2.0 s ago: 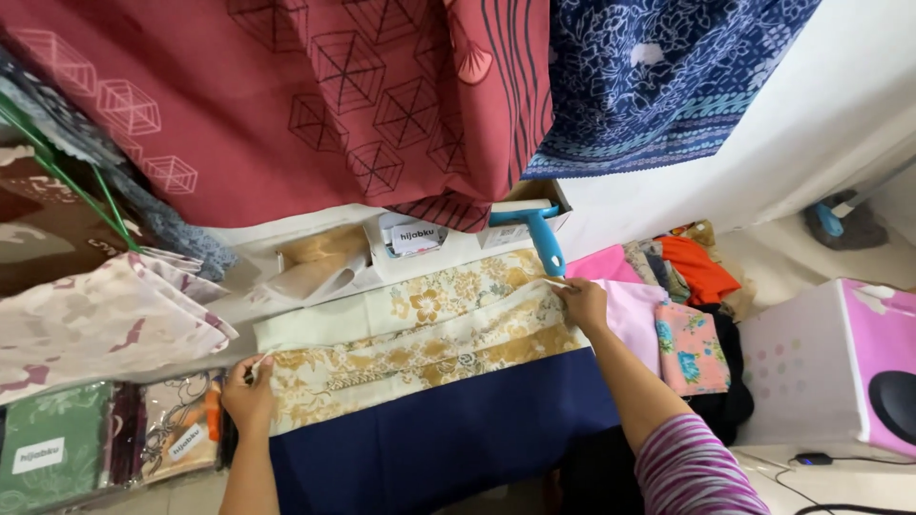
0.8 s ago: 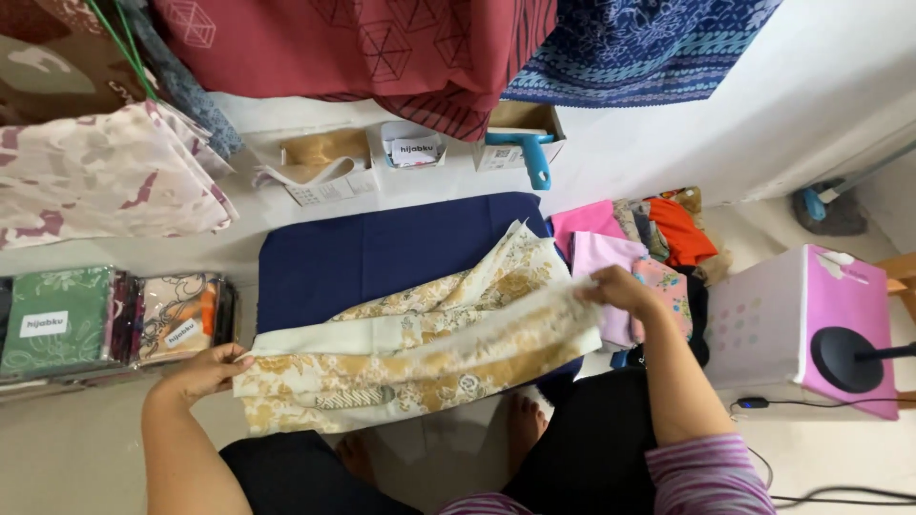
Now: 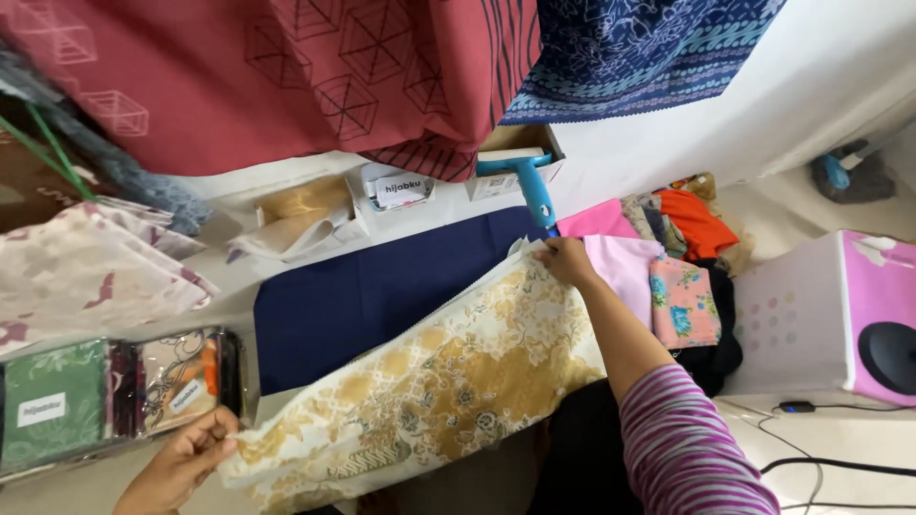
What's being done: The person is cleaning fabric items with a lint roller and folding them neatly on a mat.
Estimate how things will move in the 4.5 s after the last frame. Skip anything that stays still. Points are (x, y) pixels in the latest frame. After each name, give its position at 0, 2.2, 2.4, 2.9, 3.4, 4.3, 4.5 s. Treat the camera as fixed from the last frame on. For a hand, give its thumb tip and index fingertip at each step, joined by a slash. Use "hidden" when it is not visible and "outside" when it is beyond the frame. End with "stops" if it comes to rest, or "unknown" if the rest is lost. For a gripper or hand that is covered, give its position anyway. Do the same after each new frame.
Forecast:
cream and gold floral scarf: (422, 389) (458, 379) (453, 374) (443, 387) (439, 379) stops
left hand: (234, 445)/(239, 437) outside (387, 413)/(394, 390) (387, 427)/(387, 426) (354, 423)/(360, 417) (269, 449)/(266, 450) (275, 446)/(274, 446)
right hand: (537, 257)/(547, 261) (535, 242)/(537, 240) (551, 237)/(545, 239) (556, 232)/(555, 233) (565, 238)/(568, 239) (565, 244)/(561, 243) (561, 247)/(557, 244)

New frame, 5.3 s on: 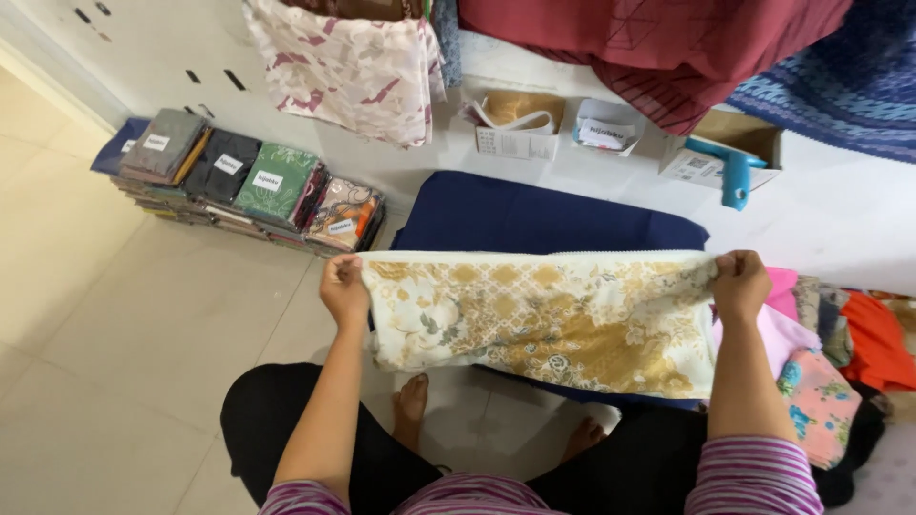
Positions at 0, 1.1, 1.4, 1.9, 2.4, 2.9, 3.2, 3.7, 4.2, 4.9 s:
cream and gold floral scarf: (541, 318) (692, 377) outside outside outside (569, 339) (561, 317) (562, 318) (556, 311) (556, 311)
blue lint roller: (734, 166) (734, 166) (734, 166) (734, 166) (734, 166) (734, 166) (734, 166) (734, 166) (734, 166) (860, 140)
left hand: (358, 263)/(357, 261) (210, 10)/outside outside outside outside (406, 168)/(409, 169) (428, 183)/(425, 196) (451, 184)/(447, 187) (449, 242)/(447, 211) (412, 255)/(399, 239)
right hand: (729, 261)/(725, 262) outside unknown

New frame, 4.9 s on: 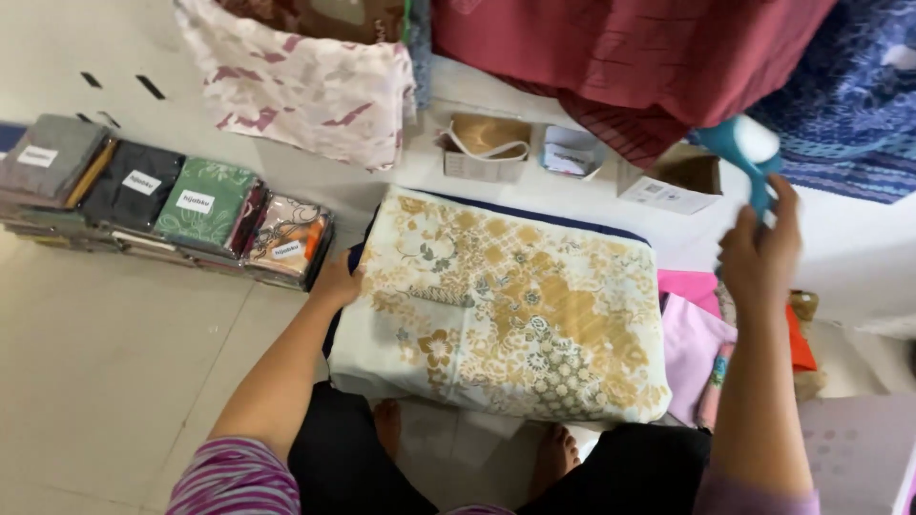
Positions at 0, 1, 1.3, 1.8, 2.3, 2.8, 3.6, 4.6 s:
blue lint roller: (750, 162) (691, 314) (501, 270) (662, 281) (493, 238) (727, 289) (697, 198) (697, 206)
left hand: (360, 268)/(345, 252) (354, 269)/(348, 280) (408, 277)/(416, 253) (410, 277)/(407, 252) (409, 275)/(408, 250) (408, 272)/(407, 244) (369, 284)/(362, 261) (390, 208)/(377, 212)
right hand: (748, 216)/(769, 178) (713, 319)/(696, 312) (516, 279)/(502, 265) (699, 288)/(673, 276) (509, 243)/(493, 231) (748, 302)/(736, 288) (718, 194)/(727, 182) (658, 269)/(660, 271)

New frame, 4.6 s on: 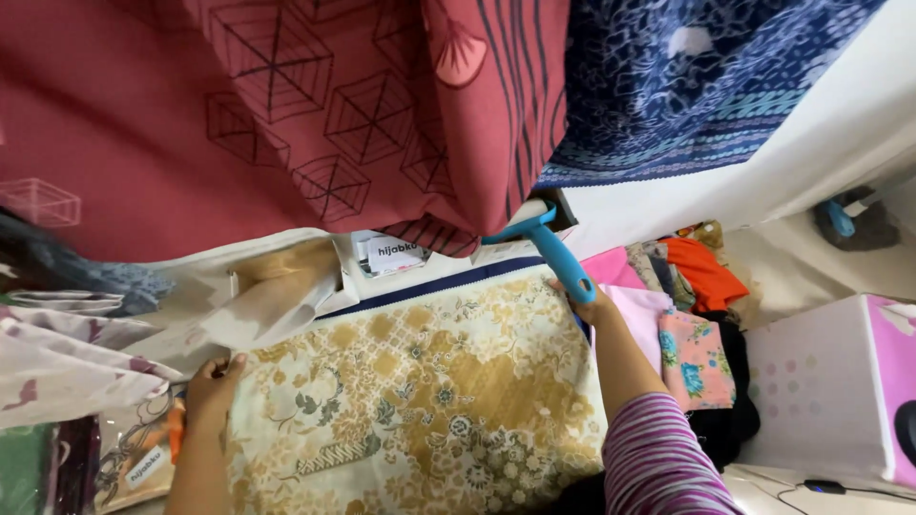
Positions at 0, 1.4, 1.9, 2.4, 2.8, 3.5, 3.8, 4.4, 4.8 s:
cream and gold floral scarf: (422, 403) (436, 473) (439, 476) (440, 467) (436, 492) (437, 484) (438, 410) (434, 423) (431, 417)
left hand: (241, 359)/(231, 367) outside outside (262, 469)/(259, 447) outside (156, 427)/(151, 423) (242, 361)/(233, 366) (270, 408)/(257, 388) (276, 461)/(281, 437)
right hand: (554, 277)/(559, 272) (649, 453)/(638, 443) (649, 432)/(630, 432) (593, 391)/(585, 369) (613, 415)/(611, 399) (641, 281)/(658, 274) (563, 274)/(575, 264) (566, 305)/(564, 276) (560, 373)/(551, 345)

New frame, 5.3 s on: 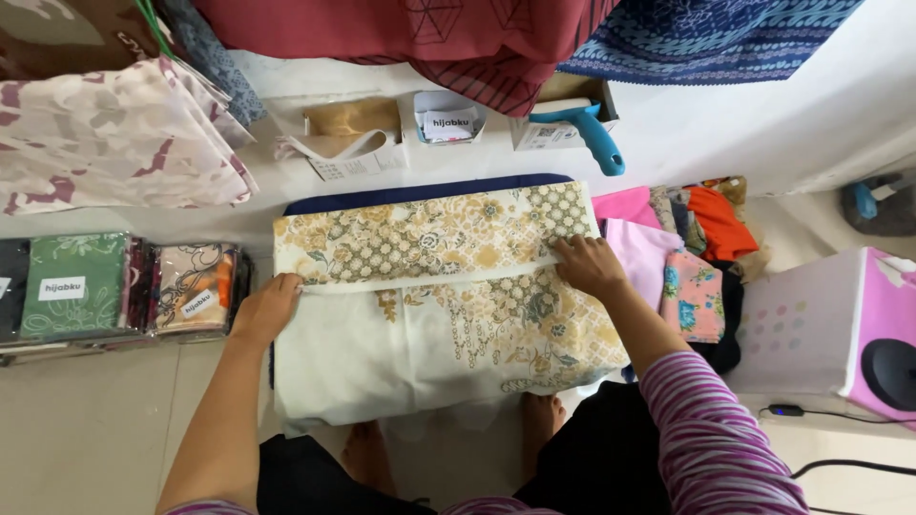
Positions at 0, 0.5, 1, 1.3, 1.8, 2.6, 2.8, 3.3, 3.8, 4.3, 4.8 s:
cream and gold floral scarf: (444, 298) (440, 304) (443, 304) (442, 301) (440, 291) (440, 291) (447, 294) (457, 320) (450, 321) (446, 295) (443, 257)
left hand: (298, 288)/(293, 286) (290, 281)/(286, 279) (291, 294)/(285, 291) (299, 318)/(285, 317) (366, 257)/(362, 232) (264, 313)/(266, 329) (295, 392)/(290, 405) (285, 422)/(285, 418) (280, 427)/(275, 435) (237, 376)/(253, 357) (279, 231)/(265, 232)
right hand: (558, 264)/(561, 244) (547, 271)/(558, 246) (592, 254)/(593, 254) (591, 264)/(588, 260) (478, 248)/(474, 221) (601, 284)/(605, 282) (608, 325)/(611, 322) (641, 335)/(645, 333) (627, 373)/(618, 366) (664, 315)/(649, 308) (603, 197)/(608, 206)

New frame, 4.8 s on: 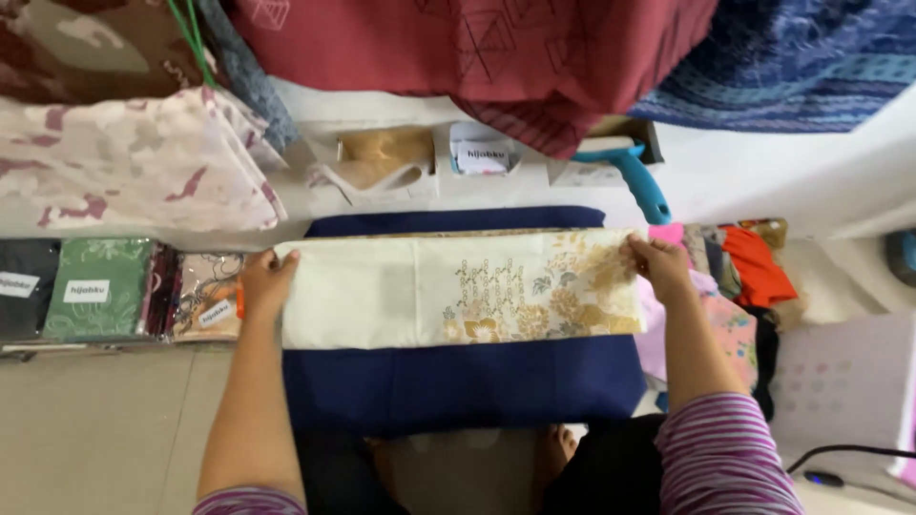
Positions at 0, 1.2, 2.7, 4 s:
left hand: (295, 250)/(281, 251) (303, 287)/(278, 306) (417, 340)/(418, 310) (332, 303)/(299, 287)
right hand: (631, 235)/(636, 246) (605, 262)/(620, 266) (441, 349)/(426, 323) (615, 173)/(640, 161)

